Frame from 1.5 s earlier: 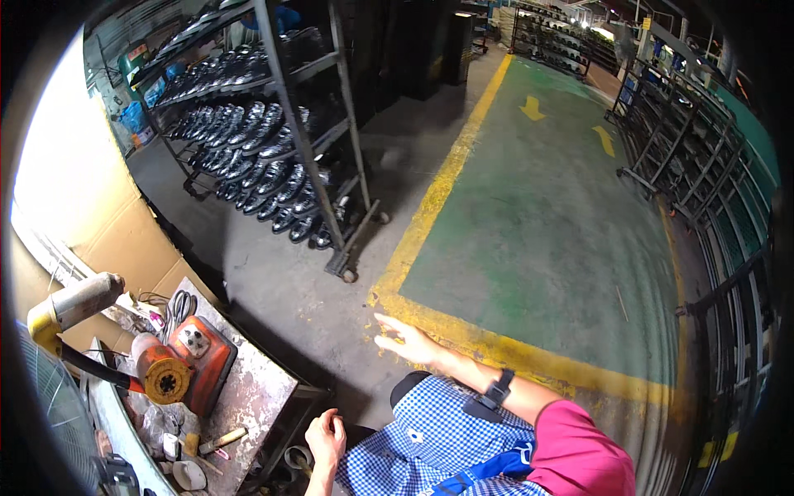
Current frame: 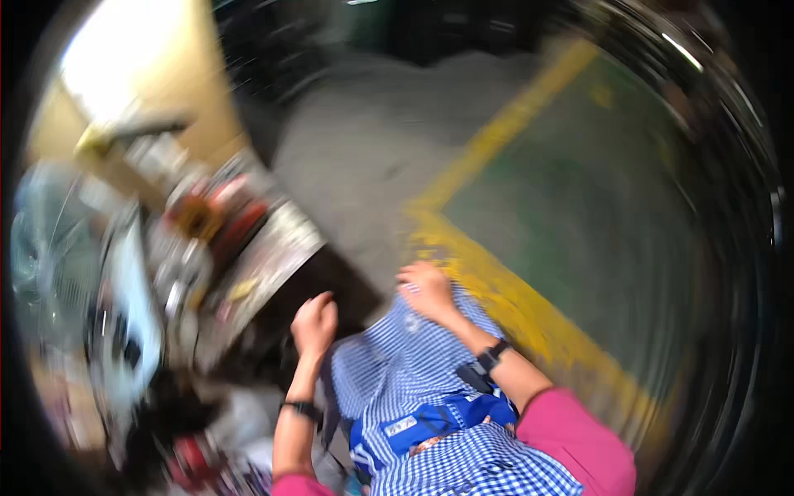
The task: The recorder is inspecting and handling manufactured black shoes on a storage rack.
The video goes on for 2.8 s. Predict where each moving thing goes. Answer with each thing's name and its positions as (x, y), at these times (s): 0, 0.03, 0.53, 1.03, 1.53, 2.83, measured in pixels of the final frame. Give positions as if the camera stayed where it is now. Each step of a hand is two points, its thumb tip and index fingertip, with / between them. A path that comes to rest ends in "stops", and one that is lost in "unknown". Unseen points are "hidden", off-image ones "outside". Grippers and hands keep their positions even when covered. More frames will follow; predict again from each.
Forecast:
left hand: (339, 299)/(338, 290) (328, 301)/(329, 293) (326, 277)/(326, 272) (326, 281)/(326, 276) (328, 344)/(305, 326) (378, 367)/(367, 371)
right hand: (411, 287)/(412, 277) (408, 287)/(408, 277) (426, 272)/(431, 261) (417, 271)/(419, 264) (417, 279)/(417, 272) (439, 263)/(437, 255)

